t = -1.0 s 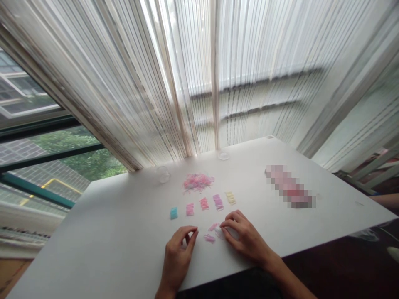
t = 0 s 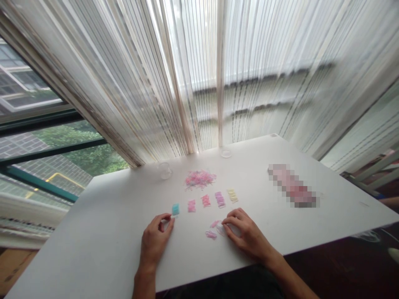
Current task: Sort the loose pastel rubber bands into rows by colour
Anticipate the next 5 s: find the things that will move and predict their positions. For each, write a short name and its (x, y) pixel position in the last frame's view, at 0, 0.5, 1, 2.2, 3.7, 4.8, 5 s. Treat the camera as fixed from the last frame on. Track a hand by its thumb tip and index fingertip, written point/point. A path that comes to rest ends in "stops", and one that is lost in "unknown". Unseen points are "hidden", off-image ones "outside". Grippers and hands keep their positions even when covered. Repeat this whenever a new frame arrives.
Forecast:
left hand: (173, 218)/(170, 217) (174, 215)/(171, 214) (176, 219)/(176, 219) (210, 233)/(212, 229) (211, 234)/(213, 232) (215, 230)/(217, 231) (215, 230)/(217, 230)

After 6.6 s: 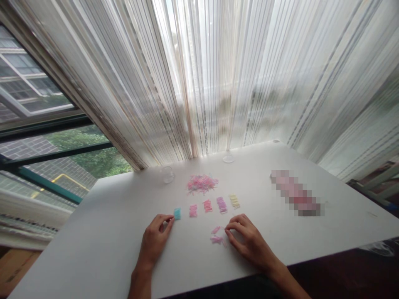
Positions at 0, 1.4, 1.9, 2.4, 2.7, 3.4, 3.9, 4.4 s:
light pink rubber band: hidden hidden hidden hidden hidden hidden (217, 235) (210, 229)
left hand: (174, 219)/(174, 218) (176, 219)/(173, 217) (182, 225)/(182, 225) (211, 239)/(213, 239) (213, 240)/(215, 240) (215, 240)/(218, 237) (213, 239)/(216, 238) (207, 234)/(209, 232)
right hand: (230, 231)/(225, 233) (230, 232)/(225, 232) (226, 240)/(225, 237) (229, 234)/(227, 237) (226, 237)/(220, 232) stops

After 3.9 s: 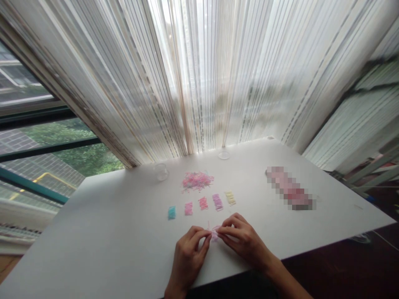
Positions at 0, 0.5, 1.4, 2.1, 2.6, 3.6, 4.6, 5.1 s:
light pink rubber band: (213, 233) (206, 227) (186, 214) (188, 214) (188, 215) hidden hidden hidden
lilac rubber band: hidden hidden hidden hidden hidden (219, 227) (222, 213) (192, 218)
left hand: (209, 237)/(212, 236) (203, 232)/(205, 230) (182, 217)/(183, 216) (184, 218)/(186, 218) (184, 219)/(185, 219) (213, 232)/(215, 230) (201, 234)/(203, 232) (184, 228)/(187, 227)
right hand: (221, 233)/(215, 231) (222, 231)/(216, 229) (224, 229)/(219, 229) (224, 228)/(219, 229) (224, 227)/(219, 230) (225, 228)/(220, 228) (227, 212)/(225, 214) (196, 215)/(195, 219)

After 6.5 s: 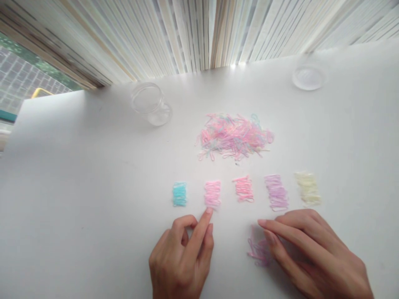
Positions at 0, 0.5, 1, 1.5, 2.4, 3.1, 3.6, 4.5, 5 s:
lilac rubber band: (213, 208) (212, 209) (219, 218) (285, 213) (288, 215) hidden hidden hidden hidden
coral pink rubber band: hidden hidden hidden hidden hidden hidden (259, 258) (265, 263) (271, 252)
left hand: (202, 227)/(208, 210) (203, 227)/(208, 208) (203, 228)/(207, 214) (201, 225)/(203, 217) (203, 227)/(206, 221) (245, 264)/(249, 257) (245, 261)/(251, 257) (253, 266)/(262, 264) (260, 256)/(267, 251)
right hand: (269, 231)/(258, 225) (238, 222)/(224, 219) (239, 224)/(228, 226) (301, 218)/(292, 217) (312, 224)/(304, 221) (285, 279)/(272, 271) (274, 264)/(266, 262) (281, 268)/(276, 273) (281, 263)/(279, 271)

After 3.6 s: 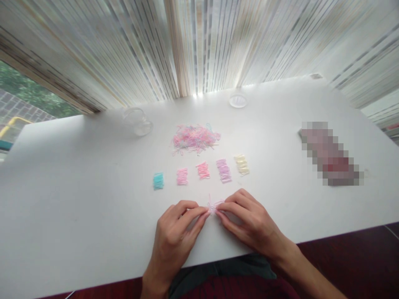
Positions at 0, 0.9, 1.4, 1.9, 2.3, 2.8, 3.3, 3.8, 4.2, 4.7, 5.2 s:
coral pink rubber band: (212, 210) (212, 206) (212, 196) (206, 175) (204, 176) hidden hidden hidden hidden hidden hidden
light pink rubber band: hidden hidden hidden hidden hidden (220, 202) (223, 205) (220, 205) (218, 199) (216, 199) (181, 184)
left hand: (203, 213)/(207, 210) (205, 211)/(209, 207) (206, 200)/(209, 195) (200, 178)/(202, 174) (198, 178)/(199, 174) (212, 201)/(213, 189) (218, 211)/(222, 208) (215, 210)/(220, 205) (212, 206)/(216, 201) (212, 206)/(215, 203) (173, 186)/(173, 182)
right hand: (221, 211)/(217, 212) (221, 207)/(217, 210) (221, 206)/(219, 209) (225, 208)/(222, 211) (225, 208)/(222, 211) (227, 205)/(224, 206) (224, 209)/(222, 209) (222, 207)/(221, 208) (225, 200)/(223, 198) (225, 202)/(220, 200) (225, 199)/(218, 199)

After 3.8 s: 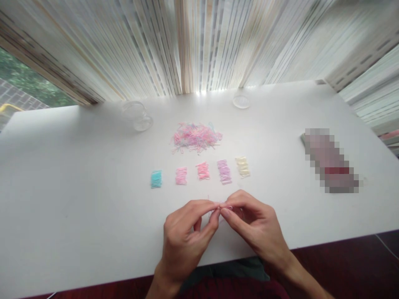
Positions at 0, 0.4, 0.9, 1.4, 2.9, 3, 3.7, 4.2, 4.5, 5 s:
light pink rubber band: (220, 207) (218, 201) (216, 201) (180, 183) hidden hidden hidden hidden hidden hidden
lilac rubber band: hidden hidden hidden hidden hidden hidden (223, 204) (217, 205) (227, 187) (227, 182)
left hand: (215, 212)/(220, 207) (211, 207)/(216, 202) (211, 208)/(214, 205) (171, 186)/(171, 181) (202, 211)/(206, 200) (204, 210)/(210, 198) (205, 211)/(210, 208) (208, 211)/(213, 207) (205, 209)/(210, 205) (205, 207)/(209, 205)
right hand: (222, 210)/(221, 211) (225, 203)/(223, 200) (225, 204)/(220, 202) (225, 202)/(218, 201) (238, 199)/(233, 200) (238, 199)/(233, 200) (235, 203)/(229, 202) (226, 208)/(221, 206) (236, 190)/(230, 190) (238, 179)/(231, 173)

